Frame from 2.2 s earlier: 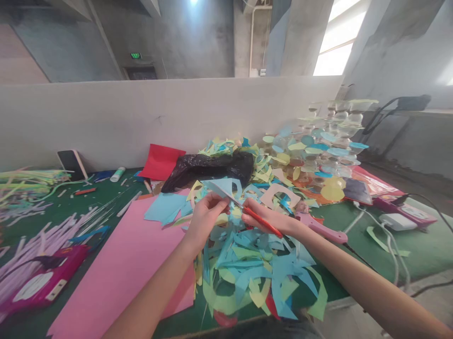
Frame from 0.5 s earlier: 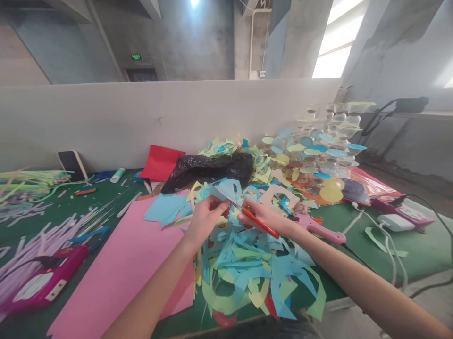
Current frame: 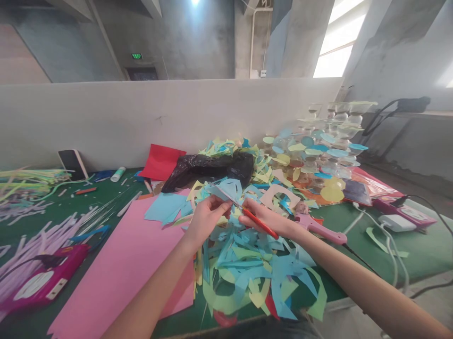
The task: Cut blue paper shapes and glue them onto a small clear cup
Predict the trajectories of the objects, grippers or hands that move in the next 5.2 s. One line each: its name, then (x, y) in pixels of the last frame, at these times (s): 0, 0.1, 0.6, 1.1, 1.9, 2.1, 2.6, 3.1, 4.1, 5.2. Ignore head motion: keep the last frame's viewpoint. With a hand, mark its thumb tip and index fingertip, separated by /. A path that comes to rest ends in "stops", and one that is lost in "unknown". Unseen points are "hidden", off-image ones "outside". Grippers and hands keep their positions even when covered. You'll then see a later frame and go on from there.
red and yellow scissors: (247, 213) (247, 213) (248, 213) (247, 212) (245, 209) (246, 205) (256, 204) (252, 205) (252, 211) (252, 211)
blue paper shape: (224, 192) (224, 192) (223, 191) (224, 193) (221, 196) (217, 196) (216, 200) (222, 203) (234, 197) (235, 200)
left hand: (232, 201)/(227, 209) (232, 201)/(226, 210) (229, 198)/(228, 208) (232, 201)/(229, 211) (233, 201)/(229, 209) (227, 198)/(223, 205) (221, 199)/(214, 200) (225, 207)/(226, 210) (231, 201)/(230, 197) (233, 201)/(229, 206)
right hand: (236, 222)/(247, 216) (236, 224)/(248, 216) (236, 220)/(247, 216) (236, 222)/(248, 216) (235, 217)/(250, 218) (236, 211)/(251, 214) (247, 203)/(261, 203) (252, 210)/(259, 207) (241, 202)/(248, 212) (246, 195)/(245, 201)

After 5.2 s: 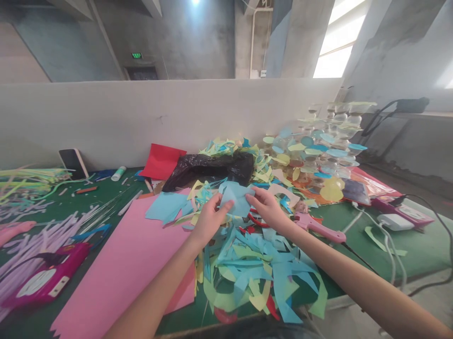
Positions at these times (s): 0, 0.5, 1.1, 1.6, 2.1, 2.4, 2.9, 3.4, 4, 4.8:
blue paper shape: (236, 199) (235, 203) (236, 216) (237, 211) (238, 214) (236, 216) (233, 220) stops
black plastic bag: (212, 169) (212, 169) (212, 169) (212, 169) (221, 163) (214, 163) (215, 158) (211, 168) stops
left hand: (233, 200)/(230, 205) (230, 200)/(224, 203) (235, 205)/(230, 205) (209, 180)/(211, 183) (211, 147)/(213, 134) (225, 163)/(221, 169) (229, 149)/(233, 136) (235, 166)/(233, 166) (228, 160)/(228, 155) (218, 167)/(220, 160)
right hand: (246, 194)/(246, 200) (240, 205)/(240, 207) (238, 209)/(243, 215) (244, 206)/(255, 211) (243, 207)/(254, 212) (242, 209)/(251, 216) (242, 209)/(246, 218) (242, 209)/(244, 219) (241, 208)/(243, 218) (241, 211)/(248, 220)

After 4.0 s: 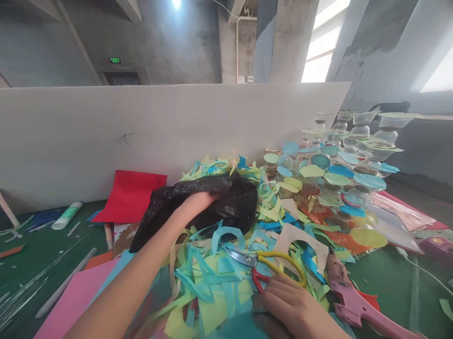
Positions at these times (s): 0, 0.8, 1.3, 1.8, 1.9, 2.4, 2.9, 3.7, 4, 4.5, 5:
blue paper shape: (243, 326) (244, 323) (244, 318) (246, 312) (245, 309) (250, 298) (258, 297) stops
small clear cup: hidden hidden hidden hidden hidden (186, 206) (214, 280) (213, 273) (221, 284) (220, 283) (217, 282)
pink hot glue gun: (360, 308) (360, 308) (360, 308) (360, 308) (360, 308) (360, 308) (360, 308) (360, 308) (359, 301) (355, 290) (349, 276)
left hand: (224, 192)/(223, 183) (211, 203)/(213, 191) (210, 207)/(215, 195) (194, 214)/(196, 206) (194, 211)/(191, 207) (194, 204)/(192, 204) (229, 287)/(222, 255) (221, 284)/(217, 255) (225, 290)/(226, 263) (225, 294)/(222, 263) (229, 298)/(205, 268)
right hand: (256, 309)/(260, 321) (256, 311)/(271, 330) (255, 311)/(273, 328) (255, 308)/(271, 319) (255, 306)/(271, 316) (261, 295)/(277, 311) (270, 277)/(272, 278) (379, 315)/(363, 289) (366, 320)/(361, 294) unknown

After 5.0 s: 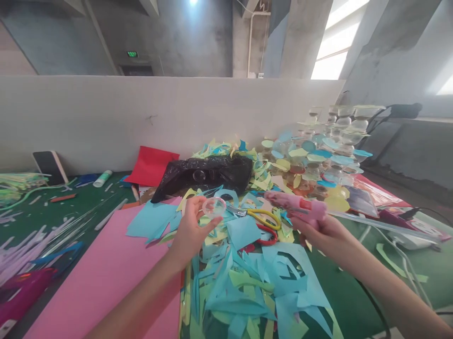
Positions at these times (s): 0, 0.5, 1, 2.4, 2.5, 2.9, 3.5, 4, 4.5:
small clear cup: (214, 208) (211, 207) (214, 208) (213, 208) (213, 207) (221, 214) (222, 219) (223, 219) (224, 213)
pink hot glue gun: (301, 207) (263, 207) stops
left hand: (220, 216)/(207, 202) (217, 216)/(207, 203) (218, 217)/(209, 206) (216, 215)/(208, 204) (215, 215)/(209, 203) (221, 220)/(215, 205) (225, 223)/(217, 211) stops
right hand: (289, 220)/(299, 238) (254, 218)/(266, 238) (255, 219)/(273, 242) (255, 218)/(273, 244) (255, 217)/(270, 242) (255, 221)/(264, 243) (254, 224)/(270, 249) (254, 224)/(271, 249) (254, 221)/(268, 246)

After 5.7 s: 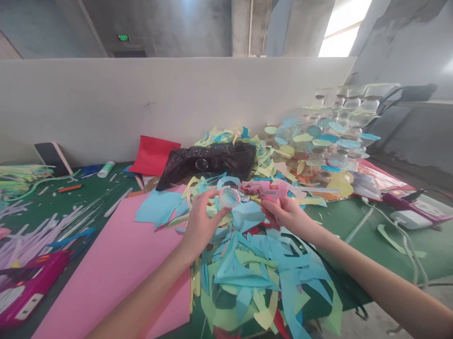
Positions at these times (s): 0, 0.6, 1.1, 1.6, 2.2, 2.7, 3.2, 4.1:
small clear cup: (229, 199) (225, 195) (223, 192) (223, 193) (223, 193) (221, 192) (223, 194) (229, 205)
pink hot glue gun: (270, 191) (270, 190) (268, 194) (267, 195) (267, 195) (267, 194) (291, 205) (330, 222)

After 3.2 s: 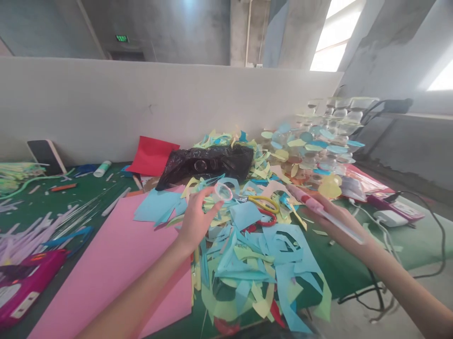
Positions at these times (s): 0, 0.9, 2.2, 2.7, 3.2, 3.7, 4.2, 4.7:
blue paper shape: (245, 215) (245, 214) (239, 202) (230, 209) (231, 204) (223, 225) (226, 215) (228, 212)
small clear cup: (222, 193) (228, 204) (229, 213) hidden hidden hidden hidden hidden
pink hot glue gun: (284, 203) (320, 220) stops
left hand: (220, 201)/(215, 190) (225, 210)/(220, 202) (218, 210)/(215, 199) (218, 203)/(207, 214) (211, 196)/(210, 209) (212, 218)/(202, 226) (215, 211)/(209, 218) (216, 208)/(213, 213)

